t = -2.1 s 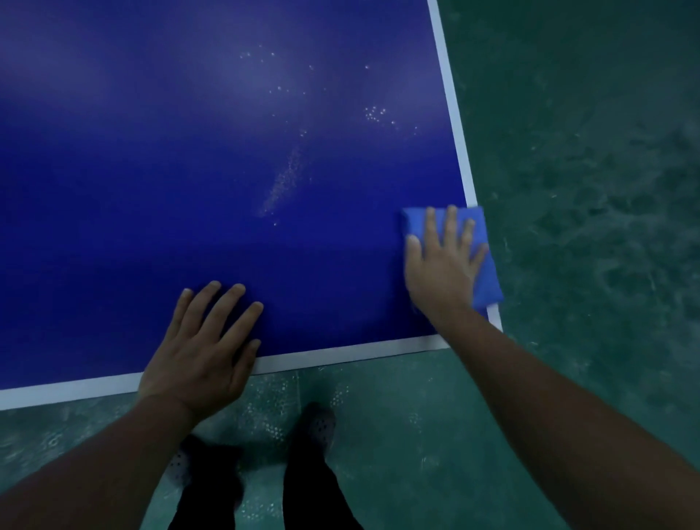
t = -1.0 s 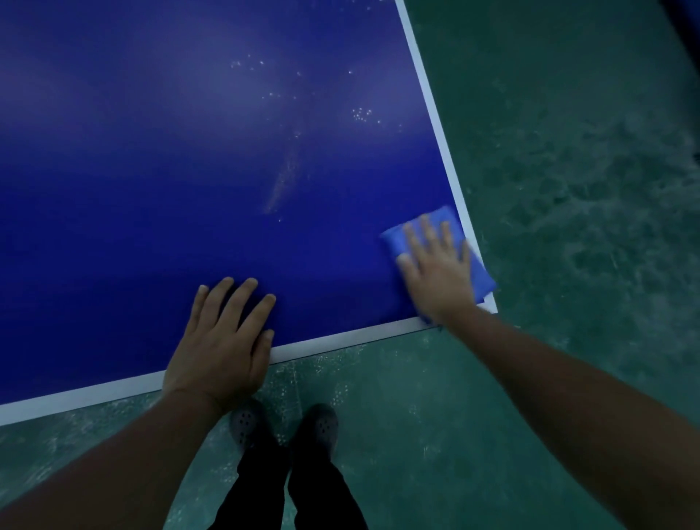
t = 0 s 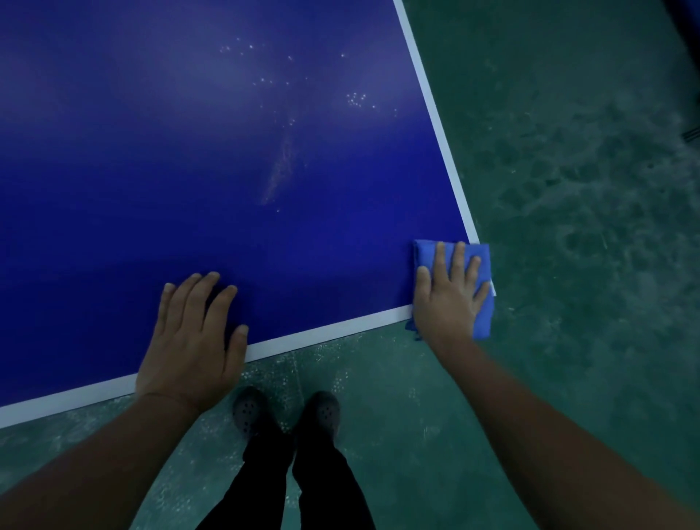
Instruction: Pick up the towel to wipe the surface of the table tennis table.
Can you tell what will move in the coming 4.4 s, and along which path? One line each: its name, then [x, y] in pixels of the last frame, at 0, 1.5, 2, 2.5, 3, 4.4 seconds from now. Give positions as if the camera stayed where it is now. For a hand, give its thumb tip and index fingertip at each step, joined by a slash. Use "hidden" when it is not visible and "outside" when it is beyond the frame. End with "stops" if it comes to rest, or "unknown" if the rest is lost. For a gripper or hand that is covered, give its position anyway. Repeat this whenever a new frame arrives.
folded blue towel: [452, 288] [395, 170] [383, 180] [216, 211] [219, 133] [222, 182]
left hand: [241, 324]/[222, 293] [150, 311]/[131, 285] [152, 312]/[133, 287] [146, 304]/[131, 286] [159, 315]/[143, 296] [158, 311]/[139, 291]
right hand: [425, 271]/[445, 247] [366, 146]/[388, 128] [349, 159]/[368, 136] [165, 221]/[169, 184] [175, 136]/[176, 100] [180, 204]/[173, 174]

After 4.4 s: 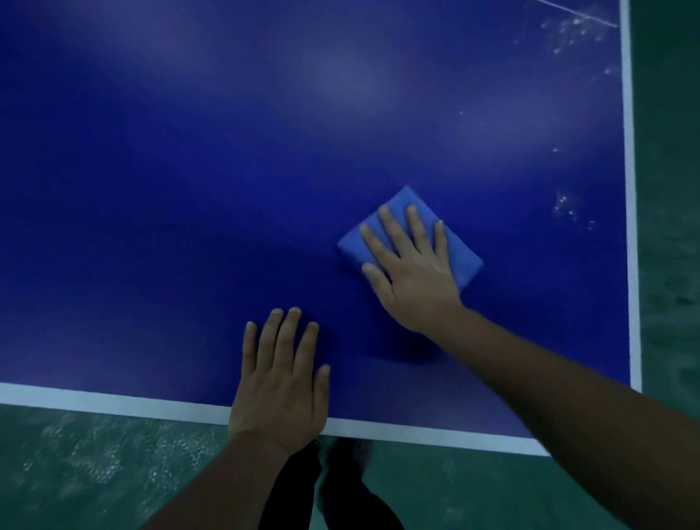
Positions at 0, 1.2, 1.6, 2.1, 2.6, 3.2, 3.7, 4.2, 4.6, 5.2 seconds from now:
folded blue towel: [409, 254] [507, 299] [616, 190] [612, 179] [614, 238] [588, 265] [592, 107] [616, 119] [569, 110] [452, 152]
left hand: [322, 362]/[303, 328] [330, 360]/[294, 322] [480, 358]/[441, 328] [480, 357]/[443, 328] [490, 358]/[462, 327] [495, 354]/[458, 332] [524, 267]/[474, 263] [516, 269]/[470, 262] [518, 270]/[471, 262] [511, 272]/[464, 267]
right hand: [366, 263]/[365, 228] [468, 286]/[474, 252] [590, 176]/[594, 150] [581, 175]/[577, 143] [578, 237]/[574, 202] [563, 293]/[536, 265] [567, 111]/[554, 82] [590, 120]/[575, 91] [541, 127]/[518, 102] [452, 188]/[414, 179]

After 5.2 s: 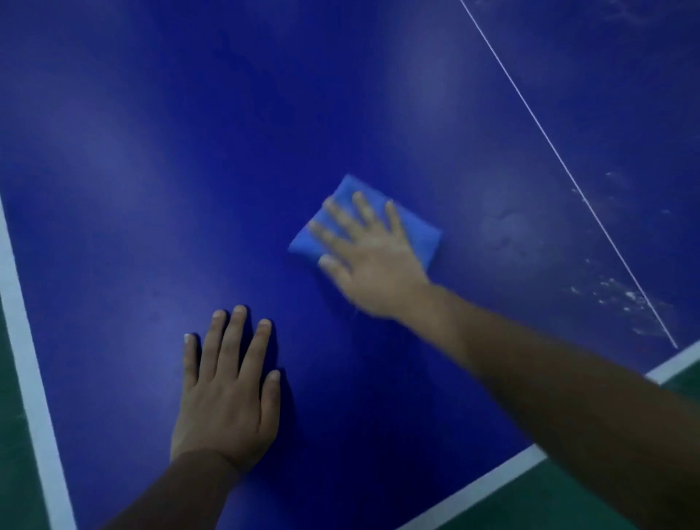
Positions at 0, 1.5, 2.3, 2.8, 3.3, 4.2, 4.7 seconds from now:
folded blue towel: [365, 238] [486, 304] [511, 370] [631, 343] [478, 303] [502, 205] [537, 240]
left hand: [271, 372]/[261, 325] [273, 371]/[257, 323] [282, 371]/[256, 322] [466, 434]/[422, 389] [456, 430]/[419, 387] stops
right hand: [325, 257]/[316, 222] [445, 315]/[437, 275] [472, 376]/[464, 334] [589, 332]/[586, 291] [440, 322]/[428, 280] [469, 219]/[459, 183] [515, 272]/[483, 244]

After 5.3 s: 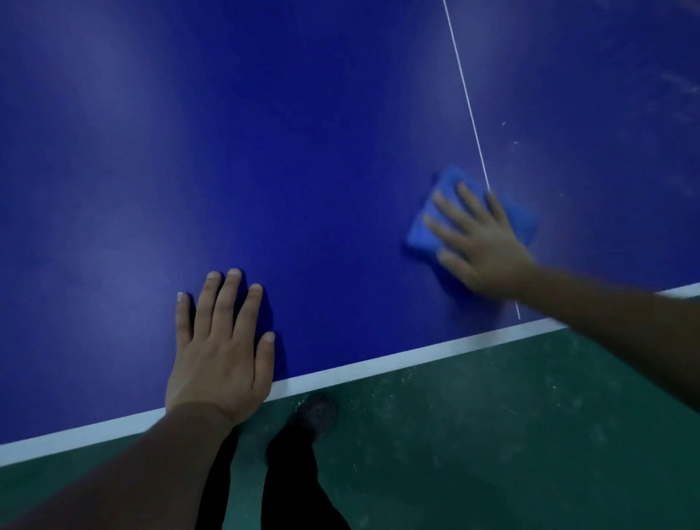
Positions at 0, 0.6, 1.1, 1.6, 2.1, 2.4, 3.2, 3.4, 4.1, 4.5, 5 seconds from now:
folded blue towel: [471, 227] [486, 297] [521, 284] [474, 287] [452, 277] [427, 255] [469, 90] [439, 182] [425, 36] [436, 36] outside
left hand: [264, 331]/[248, 289] [266, 332]/[248, 289] [267, 330]/[247, 287] [266, 330]/[247, 286] [268, 330]/[249, 285] [282, 324]/[244, 293] [376, 279]/[341, 254] [380, 276]/[340, 256] [341, 94]/[304, 76] [348, 97]/[321, 67] [346, 103]/[323, 85]
right hand: [438, 246]/[427, 213] [447, 299]/[449, 261] [487, 267]/[500, 235] [434, 279]/[443, 243] [410, 276]/[416, 238] [388, 267]/[379, 231] [430, 97]/[422, 64] [423, 223]/[391, 203] [394, 49]/[376, 23] [404, 55]/[387, 31] [377, 11]/outside

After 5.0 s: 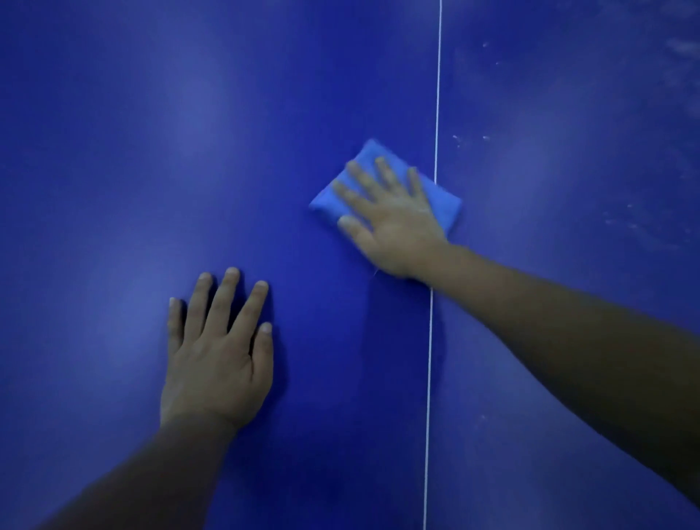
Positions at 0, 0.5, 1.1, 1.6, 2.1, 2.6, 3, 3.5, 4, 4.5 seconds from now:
folded blue towel: [385, 203] [496, 144] [430, 168] [478, 281] [469, 355] [489, 409] [445, 456] outside outside outside
left hand: [261, 327]/[254, 287] [260, 323]/[253, 284] [261, 324]/[252, 286] [263, 324]/[254, 287] [267, 324]/[256, 283] [274, 327]/[257, 284] [279, 333]/[257, 284] outside/[234, 516] outside/[229, 528] outside/[229, 525]
right hand: [344, 216]/[338, 180] [460, 124]/[473, 101] [387, 169]/[390, 137] [446, 311]/[423, 278] [434, 391]/[410, 351] [446, 436]/[427, 389] [402, 488]/[383, 436] outside/[476, 477] outside outside

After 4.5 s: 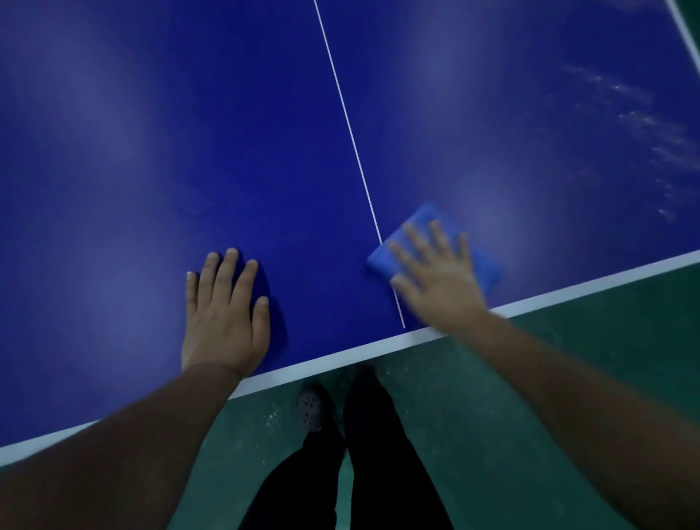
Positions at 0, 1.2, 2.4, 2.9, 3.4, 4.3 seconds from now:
folded blue towel: [434, 264] [425, 253] [622, 225] [571, 191] [515, 179] [455, 64]
left hand: [258, 296]/[245, 264] [341, 289]/[313, 260] [417, 284]/[391, 255] [420, 284]/[392, 254] [416, 231]/[388, 215] [381, 108]/[364, 90]
right hand: [396, 274]/[393, 241] [393, 263]/[389, 229] [591, 214]/[594, 188] [543, 198]/[529, 173] [489, 202]/[466, 179] [429, 79]/[414, 59]

